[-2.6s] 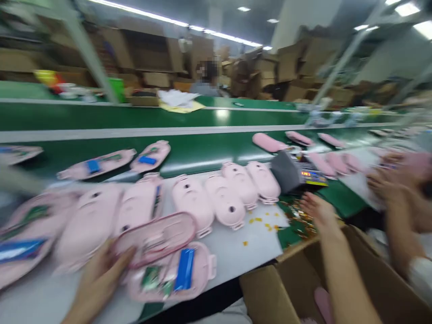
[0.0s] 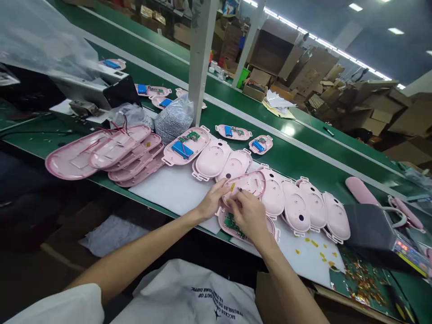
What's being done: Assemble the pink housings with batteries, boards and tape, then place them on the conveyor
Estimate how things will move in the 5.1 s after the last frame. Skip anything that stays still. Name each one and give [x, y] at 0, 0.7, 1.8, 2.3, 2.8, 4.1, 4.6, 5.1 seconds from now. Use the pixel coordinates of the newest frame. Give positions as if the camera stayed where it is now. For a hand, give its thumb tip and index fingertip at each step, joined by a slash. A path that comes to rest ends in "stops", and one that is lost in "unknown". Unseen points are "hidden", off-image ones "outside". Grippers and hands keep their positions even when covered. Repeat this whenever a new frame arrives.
pink housing lid with wires: [244, 187] [234, 215] [318, 159] stops
pink housing base with battery and board: [240, 228] [226, 221] hidden hidden hidden hidden hidden hidden
pink housing lid with wires: hidden hidden hidden hidden [278, 204] [241, 194] [244, 190] [246, 186]
pink housing base with battery and board: hidden hidden hidden hidden [238, 200] [242, 211] stops
left hand: [233, 187]/[236, 184] [236, 188]/[253, 191] unknown
right hand: [232, 199]/[233, 203] [233, 242]/[240, 202] unknown

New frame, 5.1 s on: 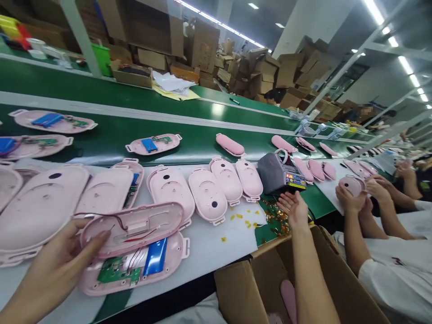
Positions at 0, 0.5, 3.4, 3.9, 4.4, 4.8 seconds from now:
pink housing lid with wires: [134, 229] [133, 234] hidden hidden [121, 239] [90, 255]
small yellow tape piece: hidden hidden hidden hidden [232, 211] [80, 259]
right hand: [293, 189]/[284, 193] [279, 198]/[280, 201] [291, 197]/[290, 204] [290, 186]/[283, 189] [236, 214]/[232, 218] [80, 277]/[87, 283]

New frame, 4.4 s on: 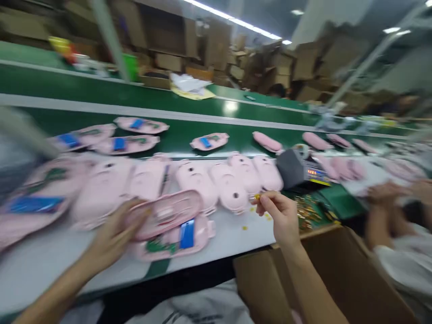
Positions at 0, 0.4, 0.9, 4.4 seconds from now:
pink housing lid with wires: [164, 214] [157, 215] [162, 218] [252, 146]
small yellow tape piece: [257, 197] [137, 225] hidden hidden
left hand: [150, 215]/[148, 205] [124, 228]/[137, 218] [130, 247]/[139, 223] [143, 250]/[149, 237]
right hand: [260, 199]/[256, 204] [139, 238]/[142, 244] [147, 236]/[171, 234] [310, 240]/[304, 240]

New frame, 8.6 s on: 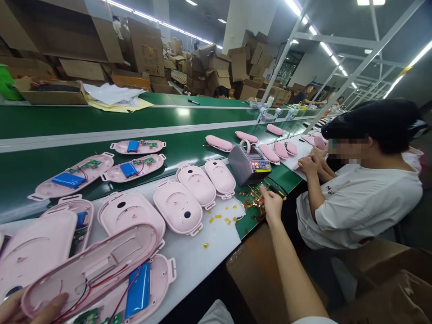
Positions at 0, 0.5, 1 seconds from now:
right hand: [261, 188]/[262, 196] [265, 176]/[260, 181] [228, 202]/[230, 203]

